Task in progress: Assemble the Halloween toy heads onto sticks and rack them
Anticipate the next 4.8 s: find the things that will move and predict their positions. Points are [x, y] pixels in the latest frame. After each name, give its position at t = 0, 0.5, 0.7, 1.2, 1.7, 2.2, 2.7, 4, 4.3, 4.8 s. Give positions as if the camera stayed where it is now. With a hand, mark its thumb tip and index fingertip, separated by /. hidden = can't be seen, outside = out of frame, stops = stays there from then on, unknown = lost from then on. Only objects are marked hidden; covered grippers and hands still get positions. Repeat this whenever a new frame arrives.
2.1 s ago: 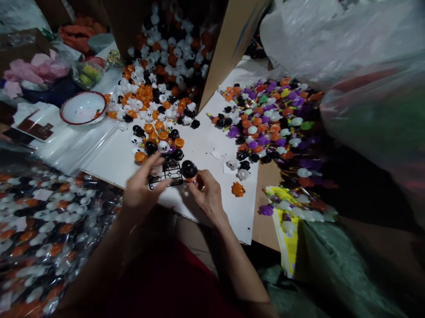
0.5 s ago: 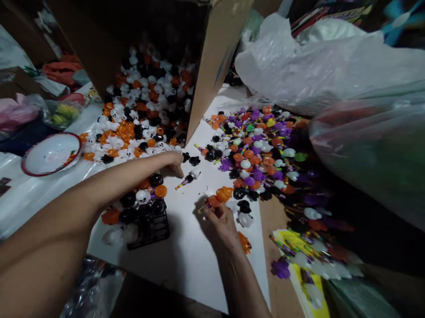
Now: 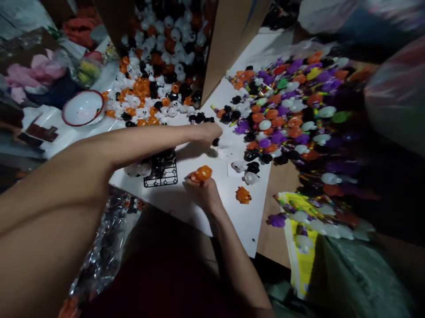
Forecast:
orange pumpkin toy stick: [199, 160] [175, 171] [171, 165] [173, 165] [173, 169] [173, 157] stops
white ghost toy stick: hidden [117, 199] [126, 188] [133, 187] [136, 191] [139, 181] [142, 176] [143, 175] hidden hidden
white ghost toy stick: hidden hidden hidden hidden hidden hidden hidden [199, 168] [167, 179] [156, 170]
left hand: [206, 146]/[210, 142] [138, 197]/[136, 194] [140, 187]/[138, 183] [141, 190]/[145, 184] [140, 191]/[146, 186] [146, 186]/[144, 185] [149, 184]/[148, 184] [148, 186]/[146, 181] [145, 180]/[149, 168] [155, 179]/[157, 168]

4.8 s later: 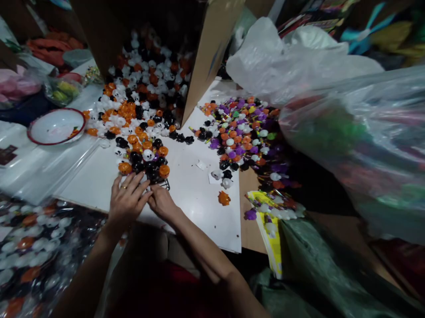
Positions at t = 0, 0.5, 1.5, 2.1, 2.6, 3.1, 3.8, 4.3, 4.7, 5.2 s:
black-headed toy stick: hidden hidden [186, 182] [170, 195] [171, 190] [163, 189] [160, 186] stops
candy stick with black collar: hidden hidden hidden hidden hidden hidden [204, 132] [199, 160] [206, 155] [216, 147]
left hand: [151, 194]/[153, 183] [149, 196]/[154, 187] [158, 182]/[164, 173] [154, 190]/[157, 179] [153, 196]/[154, 184] [165, 195]/[168, 188] [155, 191]/[163, 183] [186, 143]/[193, 143] [182, 129]/[182, 130] [198, 132]/[197, 129]
right hand: [152, 199]/[148, 194] [198, 129]/[196, 127] [176, 193]/[179, 183] [161, 200]/[162, 196] [158, 198]/[165, 196] [160, 194]/[158, 191] [209, 136]/[206, 134] [202, 159]/[200, 159] [209, 156]/[206, 158] [221, 153]/[217, 144]

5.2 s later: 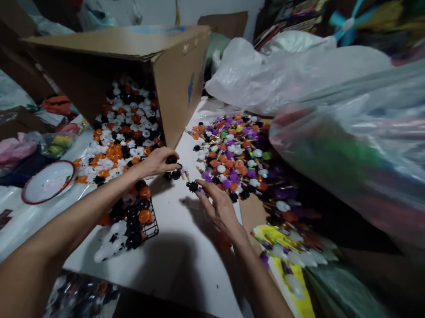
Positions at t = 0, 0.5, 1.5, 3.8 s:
candy stick with black collar: [193, 186] [182, 243] [166, 260] hidden
black toy head: [171, 161] [166, 232] [160, 263] hidden
left hand: [177, 168]/[177, 163] [184, 253]/[178, 229] [153, 277]/[151, 250] outside
right hand: [199, 194]/[194, 182] [199, 249]/[183, 235] [166, 264]/[170, 263] [74, 254]/[74, 233]

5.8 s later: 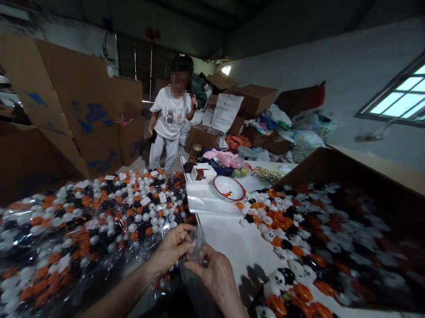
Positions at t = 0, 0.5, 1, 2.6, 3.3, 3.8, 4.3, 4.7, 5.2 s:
black plastic rack of Halloween toys: [292, 300] [292, 300] [292, 300] hidden hidden outside outside outside [303, 313]
white ghost toy stick: hidden hidden hidden hidden hidden outside outside outside [225, 299]
white ghost toy stick: hidden hidden hidden hidden hidden outside outside outside [237, 317]
clear plastic bag: [196, 261] [187, 266] [218, 226] hidden hidden outside outside outside [300, 315]
left hand: [199, 244]/[198, 233] [179, 253]/[187, 244] [212, 212]/[207, 220] unknown
right hand: [187, 262]/[195, 264] [197, 257]/[191, 259] [252, 246]/[249, 241] unknown

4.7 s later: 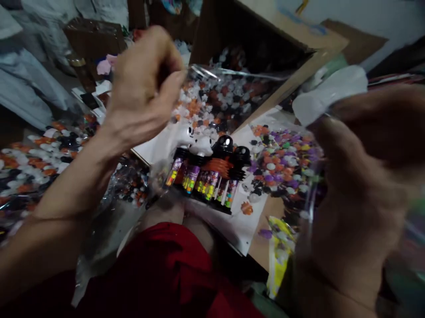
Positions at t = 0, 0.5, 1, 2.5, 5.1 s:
black plastic rack of Halloween toys: [206, 177] [197, 154] [192, 156] [192, 156] hidden
orange pumpkin toy stick: [201, 206] [200, 180] [199, 162] hidden hidden
white ghost toy stick: [164, 204] [166, 180] [167, 163] hidden hidden
white ghost toy stick: [175, 206] [176, 183] [176, 166] hidden hidden
clear plastic bag: [222, 141] [195, 156] [191, 161] [191, 161] hidden
small paper label: hidden hidden [252, 194] [199, 162] hidden
left hand: [180, 74]/[178, 82] [165, 148]/[164, 147] unknown
right hand: [312, 119]/[316, 125] [237, 164]/[237, 166] [246, 190]/[244, 189] [185, 206]/[183, 208] [161, 181]/[157, 167]

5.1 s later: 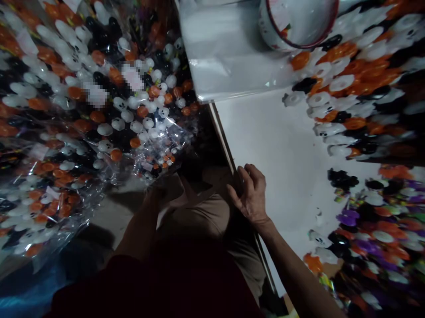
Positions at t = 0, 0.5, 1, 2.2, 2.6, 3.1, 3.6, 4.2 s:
bunch of loose toy heads: hidden hidden [359, 92] [359, 92] [391, 94] [388, 177] outside outside
white ghost toy head: hidden hidden hidden hidden hidden hidden [330, 169] [365, 249]
candy stick with orange collar: hidden hidden hidden hidden hidden hidden [352, 244] outside
right hand: [229, 185]/[240, 167] [231, 183]/[237, 165] [328, 221]/[330, 208] [368, 190]/[366, 183] [351, 206]/[352, 195] [396, 228]/[386, 215] [356, 248]/[336, 237] outside/[423, 284]

